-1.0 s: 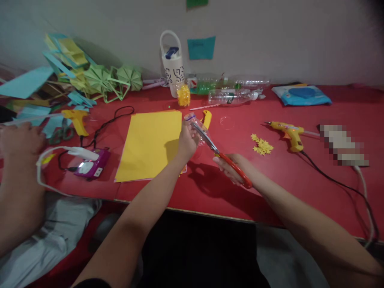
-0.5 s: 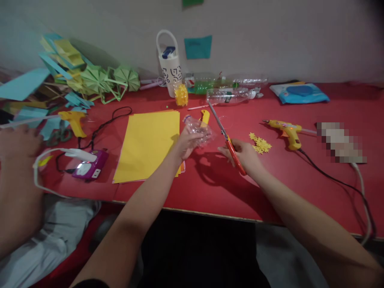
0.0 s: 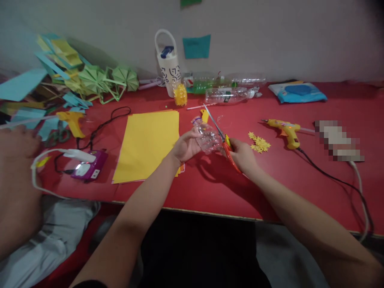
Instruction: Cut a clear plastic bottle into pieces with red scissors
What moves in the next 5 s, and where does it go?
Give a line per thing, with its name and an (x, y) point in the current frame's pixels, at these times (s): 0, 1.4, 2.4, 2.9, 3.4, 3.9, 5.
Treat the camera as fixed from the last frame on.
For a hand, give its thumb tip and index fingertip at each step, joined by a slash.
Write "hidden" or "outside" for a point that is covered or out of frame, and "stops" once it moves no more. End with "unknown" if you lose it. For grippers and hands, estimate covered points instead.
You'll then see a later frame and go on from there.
red-handled scissors: (224, 142) (218, 154) stops
clear plastic bottle top piece: (207, 137) (183, 127) (184, 126) (183, 126) (186, 125) stops
left hand: (203, 136)/(207, 126) (183, 120)/(180, 120) (186, 119)/(179, 119) (185, 119)/(178, 119) (186, 121)/(181, 119) (188, 121)/(181, 119) (191, 120)/(183, 119)
right hand: (214, 146)/(228, 152) (207, 164)/(226, 168) (206, 163)/(222, 169) (204, 163)/(220, 170) stops

